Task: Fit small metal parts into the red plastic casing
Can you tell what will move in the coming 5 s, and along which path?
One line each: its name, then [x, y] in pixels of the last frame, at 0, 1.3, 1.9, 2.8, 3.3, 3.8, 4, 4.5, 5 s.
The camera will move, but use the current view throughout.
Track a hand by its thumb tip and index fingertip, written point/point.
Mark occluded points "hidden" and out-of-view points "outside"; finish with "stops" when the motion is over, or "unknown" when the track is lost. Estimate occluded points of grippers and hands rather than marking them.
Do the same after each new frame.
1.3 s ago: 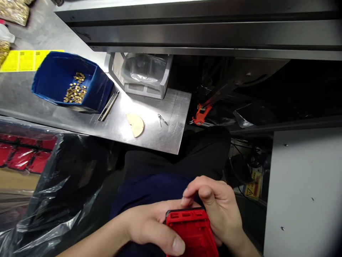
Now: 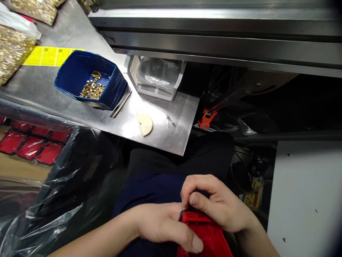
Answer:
red plastic casing with black trim: [205, 236] [202, 223] [170, 222] [180, 218] [185, 225] [182, 222] [181, 223] [182, 227] [179, 212]
small silver nail clippers: [170, 121] [170, 121] [170, 122] [179, 193] [182, 199] [185, 192] [178, 195] [176, 199] [185, 196]
left hand: outside outside/[210, 238] outside/[180, 187] [178, 234]/[188, 184] [186, 249]/[195, 192] [178, 233]/[191, 187] [176, 232]/[189, 186] [178, 238]/[191, 190] [180, 233]/[183, 178]
right hand: [187, 199]/[185, 210] [217, 196]/[215, 198] [170, 127]/[172, 124] [187, 205]/[176, 194] [194, 208]/[188, 208] [197, 204]/[189, 193] [188, 209]/[181, 198] [194, 209]/[182, 199] [195, 209]/[185, 199]

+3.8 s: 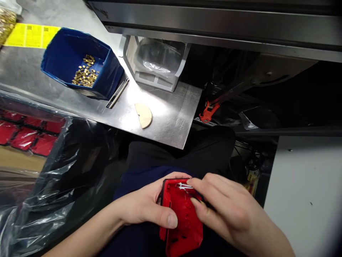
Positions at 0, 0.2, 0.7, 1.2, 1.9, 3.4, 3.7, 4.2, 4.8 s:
red plastic casing with black trim: [182, 216] [181, 217] [181, 221] [179, 206] [177, 203] [179, 197] [178, 203] [179, 217] [179, 217]
small silver nail clippers: [185, 187] [177, 190] [175, 195] [185, 192] [174, 192] [173, 200] [189, 195] [173, 193] [172, 191]
left hand: [178, 228]/[190, 180] [176, 228]/[189, 180] [177, 233]/[191, 184] [179, 228]/[183, 172] [186, 234]/[185, 173] [188, 237]/[180, 171] [179, 231]/[181, 170] [171, 227]/[188, 181] [174, 222]/[189, 180]
right hand: [197, 198]/[189, 188] [188, 203]/[180, 192] [194, 204]/[182, 193] [195, 203]/[185, 194] [187, 203]/[175, 204] [177, 206]/[177, 232] [194, 210]/[189, 193] [191, 205]/[180, 185] [192, 203]/[180, 184]

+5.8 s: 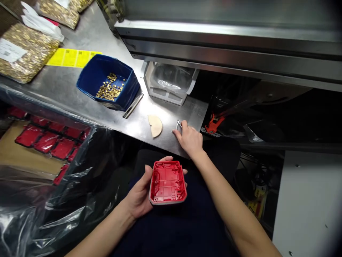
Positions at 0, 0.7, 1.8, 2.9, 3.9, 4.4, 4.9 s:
red plastic casing with black trim: [168, 183] [184, 165] [180, 172] [184, 171] [187, 170] [184, 170] [187, 177]
left hand: [150, 163]/[173, 160] [169, 148]/[180, 149] [167, 142]/[184, 147] [180, 152]/[189, 152] [184, 157]/[190, 151] [182, 148]/[190, 159] [196, 193]/[192, 159]
right hand: [175, 129]/[181, 126] [204, 173]/[193, 173] [186, 187]/[179, 185] [185, 175]/[180, 168] [190, 166]/[182, 171] [182, 170]/[178, 175] [195, 175]/[197, 168]

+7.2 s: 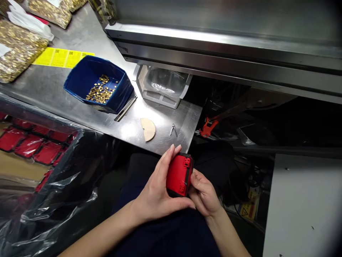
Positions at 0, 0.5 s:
red plastic casing with black trim: [180, 175] [165, 174]
left hand: [194, 206]/[175, 148] [135, 158]/[156, 144]
right hand: [190, 172]/[178, 170] [172, 167]/[165, 170]

